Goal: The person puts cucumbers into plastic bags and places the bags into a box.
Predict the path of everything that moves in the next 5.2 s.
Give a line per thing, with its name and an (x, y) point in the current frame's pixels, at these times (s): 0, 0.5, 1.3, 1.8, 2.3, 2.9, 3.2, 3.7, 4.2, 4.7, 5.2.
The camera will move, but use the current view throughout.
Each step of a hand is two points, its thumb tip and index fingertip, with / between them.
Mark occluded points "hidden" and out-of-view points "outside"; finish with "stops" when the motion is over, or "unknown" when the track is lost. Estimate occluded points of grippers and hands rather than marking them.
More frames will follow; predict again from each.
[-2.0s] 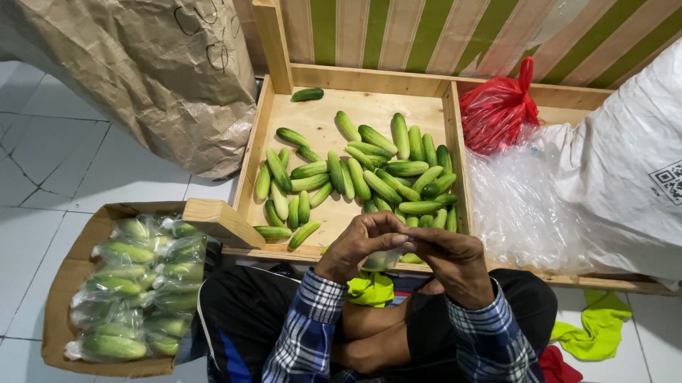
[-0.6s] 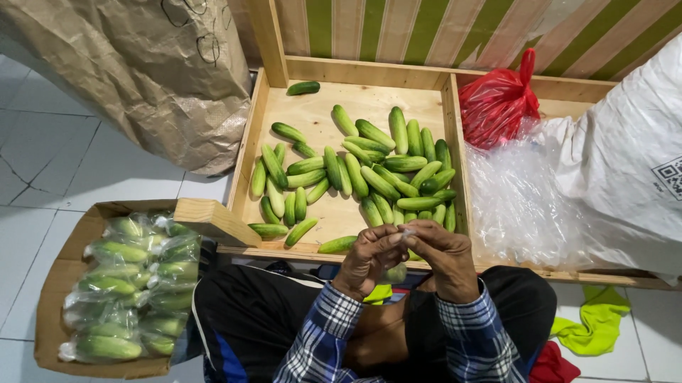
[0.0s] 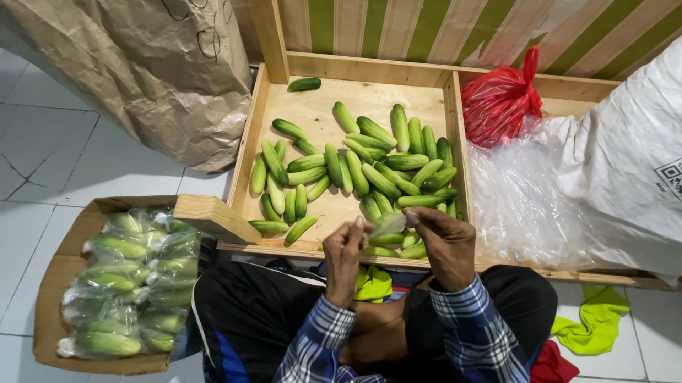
cucumber in a clear plastic bag: (388, 226) (398, 239) (363, 224) (368, 241) (367, 242) (369, 247) (366, 249) (366, 250) (366, 250) (365, 250) (330, 255)
left hand: (360, 218)/(373, 228) (383, 228)/(410, 225) (366, 236)/(365, 248) (357, 241)/(362, 233) (361, 234)/(368, 225) (363, 238)/(361, 237) (366, 241)/(367, 236) (356, 240)/(361, 235) (363, 246)/(360, 238) (352, 238)/(354, 240) (288, 246)/(290, 245)
right hand: (405, 218)/(407, 210) (410, 258)/(411, 250) (379, 267)/(377, 261) (370, 233)/(364, 228) (373, 230)/(368, 223) (366, 236)/(368, 230) (363, 246)/(364, 235) (366, 241)/(366, 240) (368, 240)/(364, 237) (363, 237)/(372, 229) (355, 259)/(351, 233)

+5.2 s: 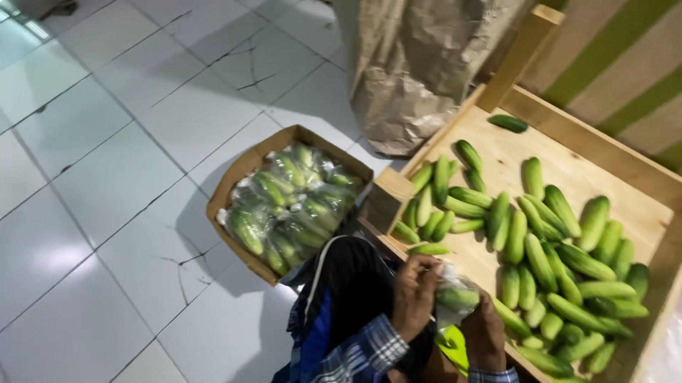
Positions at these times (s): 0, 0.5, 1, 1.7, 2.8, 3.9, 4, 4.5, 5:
cucumber in a clear plastic bag: (456, 297) (322, 204) (306, 156) (309, 152) (323, 154) stops
green cucumber: (467, 290) (467, 290) (467, 290) (467, 290) (467, 290) (466, 286) (470, 285) (485, 279) (494, 278)
neon yellow-green cloth: (453, 347) (453, 347) (453, 347) (453, 347) (453, 347) (453, 347) (453, 347) (453, 347) (440, 330)
left hand: (440, 267)/(439, 266) (291, 192)/(294, 190) (283, 142)/(283, 146) (299, 162)/(301, 154) (420, 254)/(426, 248) (457, 294)/(468, 276) (462, 295)/(472, 274) (473, 285)/(479, 264) (488, 273)/(484, 253)
right hand: (462, 313)/(473, 287) (345, 222)/(347, 210) (327, 176)/(329, 167) (315, 193)/(319, 166) (430, 264)/(438, 249) (455, 289)/(460, 271) (457, 288)/(465, 268) (496, 296)/(519, 292) (444, 343)/(446, 314)

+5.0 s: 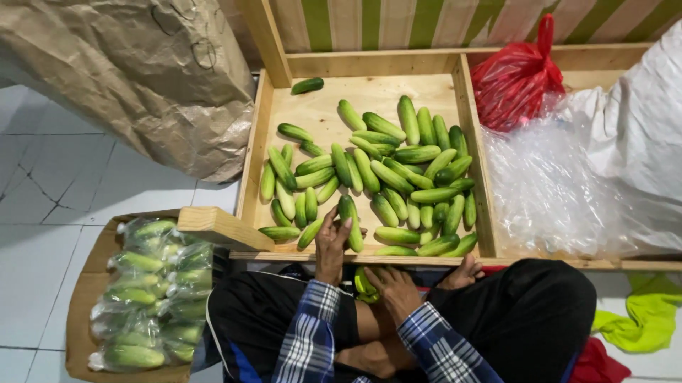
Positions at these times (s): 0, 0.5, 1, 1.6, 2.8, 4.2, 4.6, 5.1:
green cucumber: (351, 222) (343, 237) (371, 252) (384, 275) (390, 288) (389, 287) (376, 274) (344, 266)
neon yellow-green cloth: (368, 285) (382, 282) (373, 299) (397, 295) (403, 268) (401, 258) (386, 287) (370, 261)
left hand: (351, 220)/(344, 204) (330, 226)/(343, 231) (363, 244)/(363, 227) (382, 264)/(380, 237) (375, 256)/(386, 244) (379, 258)/(387, 247) (359, 255)/(380, 248) (324, 246)/(345, 239)
right hand: (379, 291)/(365, 268) (397, 286)/(386, 266) (401, 304)/(383, 287) (414, 302)/(407, 281) (426, 277)/(409, 248) (416, 264)/(406, 240) (395, 293)/(393, 271) (379, 273)/(378, 251)

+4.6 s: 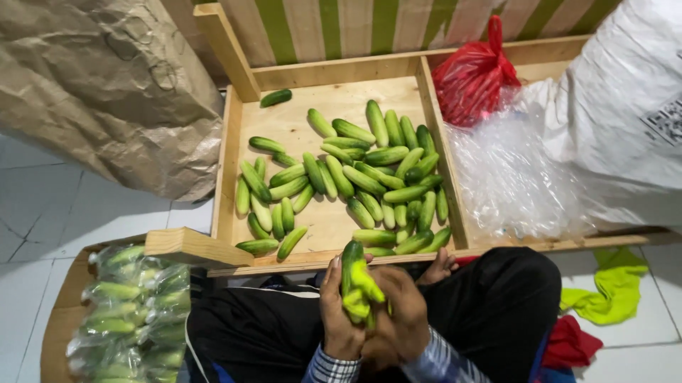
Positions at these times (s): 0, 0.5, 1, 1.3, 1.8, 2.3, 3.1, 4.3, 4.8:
green cucumber: (354, 279) (322, 275) (387, 236) (441, 216) (452, 216) (448, 219) (415, 241) (318, 278) (327, 281)
clear plastic bag: hidden hidden hidden hidden (461, 231) (474, 216) (448, 202) (353, 246) (347, 232)
neon yellow-green cloth: (362, 292) (351, 266) (353, 298) stops
left hand: (336, 262)/(357, 253) (302, 256)/(324, 247) (378, 215)/(387, 210) (441, 192)/(437, 197) (468, 202)/(453, 204) (462, 205)/(459, 206) (431, 223)/(426, 222) (323, 254)/(320, 247) (306, 270)/(330, 250)
right hand: (373, 296)/(369, 275) (361, 277)/(358, 255) (430, 220)/(428, 212) (475, 197)/(483, 195) (466, 215)/(471, 210) (483, 201)/(483, 198) (465, 201)/(471, 203) (379, 238)/(395, 217) (329, 300)/(330, 261)

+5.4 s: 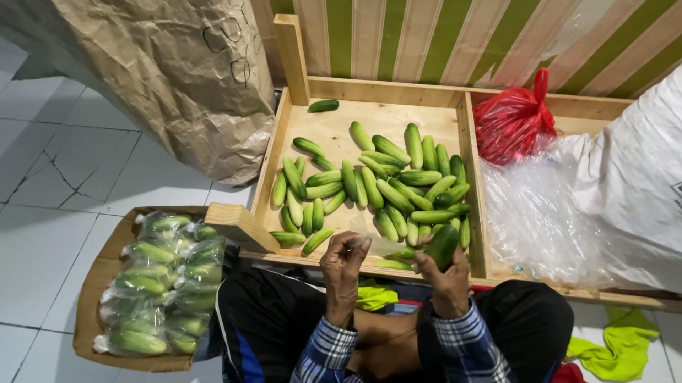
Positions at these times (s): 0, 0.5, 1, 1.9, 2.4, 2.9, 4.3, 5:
green cucumber: (440, 249) (419, 241) (409, 251) (443, 239) (404, 248) (398, 262) (385, 255) (384, 251)
clear plastic bag: (384, 245) (370, 237) (372, 257) (392, 264) (388, 251) (392, 260) (385, 250) (384, 248)
left hand: (367, 242)/(361, 238) (375, 250)/(363, 252) (382, 263)/(365, 249) (377, 246)/(376, 239) (380, 246)/(385, 240) (382, 247)/(391, 247) (372, 228)/(377, 230) (371, 242)/(372, 230)
right hand: (418, 253)/(427, 241) (395, 255)/(399, 236) (395, 254)/(401, 240) (436, 242)/(436, 220) (393, 262)/(397, 234) (398, 276)/(389, 250) (405, 247)/(388, 242) (405, 248)/(402, 249)

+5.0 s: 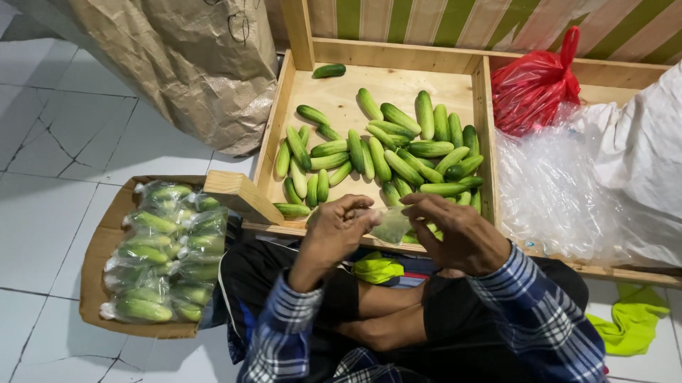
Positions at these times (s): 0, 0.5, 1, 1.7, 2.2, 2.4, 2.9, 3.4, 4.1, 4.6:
green cucumber: (391, 227) (387, 235) (385, 223) (386, 223) (386, 234) (389, 236) (391, 263) (401, 248) (404, 251) hidden
clear plastic bag: (391, 223) (390, 228) (386, 217) (386, 220) (387, 231) (389, 234) (391, 258) (402, 245) (407, 242) (408, 251)
left hand: (377, 216)/(378, 204) (375, 213)/(381, 214) (375, 217)/(375, 205) (375, 211)/(375, 206) (386, 210)/(383, 212) (392, 217)/(391, 214) (405, 238)/(401, 227) (398, 241)/(399, 233) (400, 243)/(412, 234) (403, 249)/(401, 240)
right hand: (413, 223)/(410, 224) (423, 207)/(421, 186) (406, 202)/(406, 192) (395, 208)/(399, 202) (402, 217)/(402, 208) (399, 225)/(399, 215) (402, 245)/(404, 232) (413, 240)/(418, 233) (412, 249)/(415, 235) (447, 262)/(465, 252)

